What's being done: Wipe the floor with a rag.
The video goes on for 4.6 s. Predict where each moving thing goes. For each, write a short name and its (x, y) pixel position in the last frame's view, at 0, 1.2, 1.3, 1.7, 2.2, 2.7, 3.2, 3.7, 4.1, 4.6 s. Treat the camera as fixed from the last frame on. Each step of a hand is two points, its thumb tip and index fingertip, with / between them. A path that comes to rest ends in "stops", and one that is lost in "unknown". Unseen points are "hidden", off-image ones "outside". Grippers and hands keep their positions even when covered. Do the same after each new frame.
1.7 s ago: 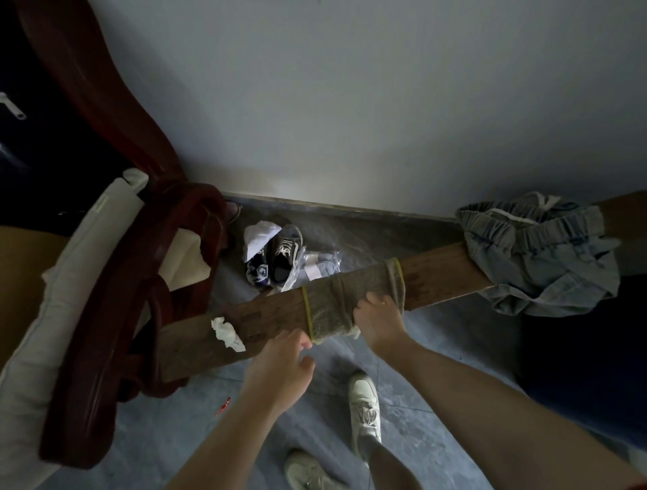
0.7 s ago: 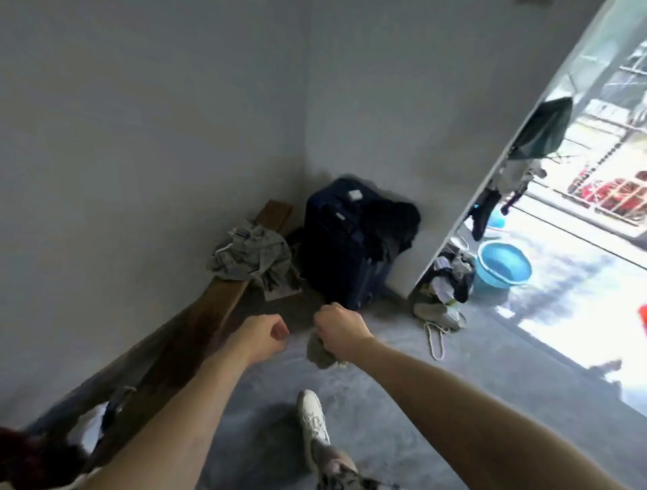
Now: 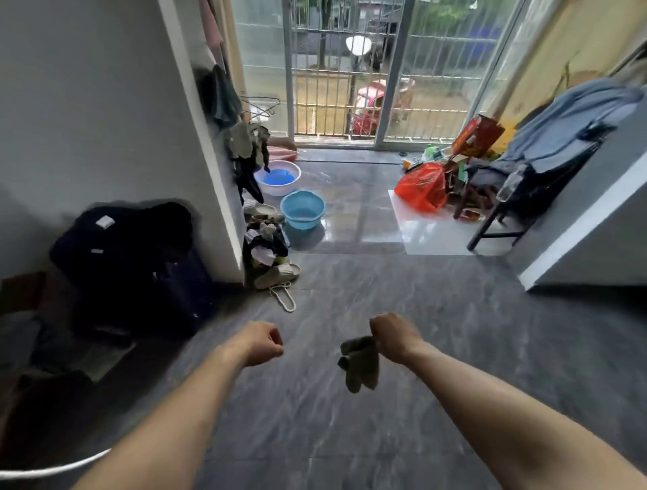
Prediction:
gray-green rag with yellow trim: (360, 363) (490, 283) (479, 266) (454, 224) (420, 240) (390, 277) (390, 282) (387, 282) (385, 273) (334, 275)
left hand: (281, 351)/(282, 349) (430, 260)/(424, 264) (423, 244)/(417, 249) (413, 214)/(410, 220) (391, 243)/(387, 248) (374, 274)/(371, 273) (383, 301)/(385, 289) (363, 295)/(364, 286) (348, 286)/(348, 277) (334, 288)/(332, 280)
right hand: (376, 334)/(374, 332) (514, 265)/(517, 267) (496, 255)/(500, 256) (465, 221)/(469, 220) (427, 238)/(431, 235) (395, 275)/(396, 276) (398, 290)/(400, 283) (389, 292)/(387, 280) (385, 277)/(386, 265) (338, 280)/(333, 275)

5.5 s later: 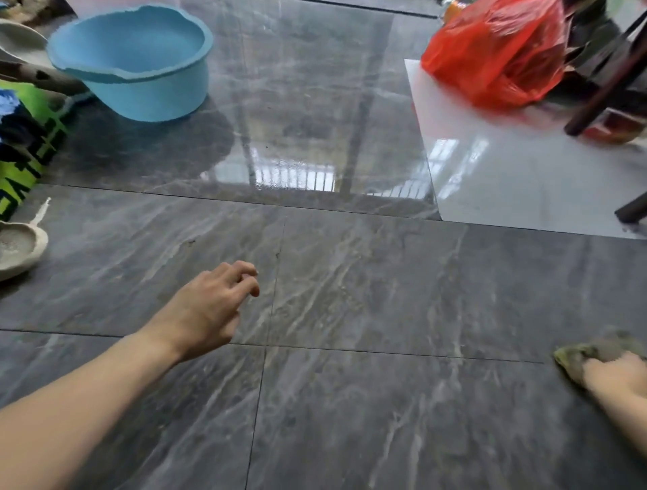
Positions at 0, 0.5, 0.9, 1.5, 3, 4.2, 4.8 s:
gray-green rag with yellow trim: (271, 258) (329, 247) (104, 480) (568, 333) (493, 281) outside (485, 295)
left hand: (223, 320)/(250, 302) (106, 383)/(132, 348) (88, 422)/(122, 381) (299, 367)/(324, 345) (235, 307)/(246, 270) (125, 373)/(147, 320) (184, 361)/(199, 324)

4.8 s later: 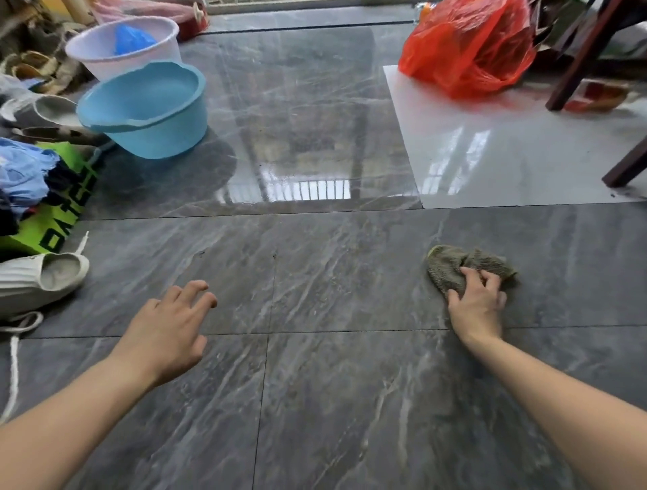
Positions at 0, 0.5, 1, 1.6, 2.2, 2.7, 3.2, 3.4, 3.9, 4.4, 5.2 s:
gray-green rag with yellow trim: (463, 270) (341, 265) (201, 366) (230, 336) (438, 251) (163, 273) (184, 445) (296, 427) (434, 364) (490, 366) (583, 275)
left hand: (195, 344)/(205, 315) (182, 375)/(189, 341) (201, 397)/(202, 363) (235, 333)/(208, 320) (422, 247)/(442, 235) (159, 275)/(147, 264) (187, 467)/(181, 416) (292, 461)/(300, 405) (432, 374)/(438, 343) (489, 365)/(492, 340) (568, 264)/(587, 264)
right hand: (453, 293)/(463, 273) (341, 293)/(333, 269) (226, 422)/(193, 402) (379, 330)/(396, 299) (385, 357)/(401, 316) (379, 335)/(395, 303) (386, 343)/(411, 316) (385, 335)/(403, 310) (645, 432)/(633, 423) outside (600, 383)/(626, 342)

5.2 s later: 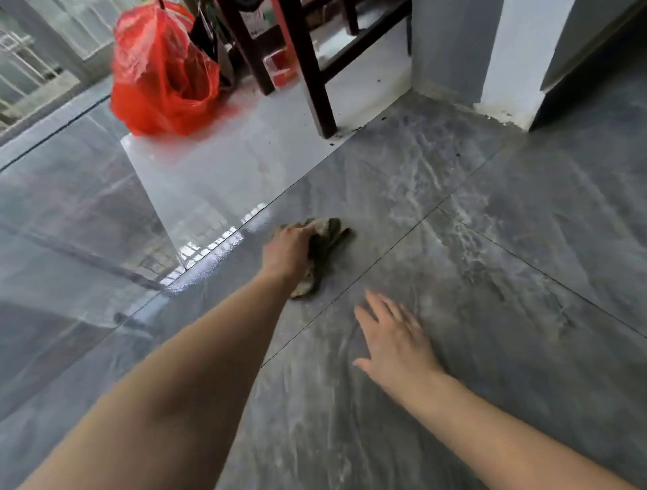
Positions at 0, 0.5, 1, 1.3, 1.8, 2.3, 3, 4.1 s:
gray-green rag with yellow trim: (317, 248) (218, 272) (311, 217) (166, 310) (180, 376) outside outside outside
left hand: (298, 249)/(316, 236) (214, 278)/(212, 273) (306, 217)/(316, 205) (160, 303)/(153, 308) (176, 371)/(165, 375) outside outside outside
right hand: (345, 359)/(352, 300) (331, 361)/(341, 299) (331, 358)/(341, 295) (330, 358)/(338, 296) (335, 363)/(342, 300) (265, 471)/(262, 437) (252, 486)/(257, 455) (242, 485)/(245, 436)

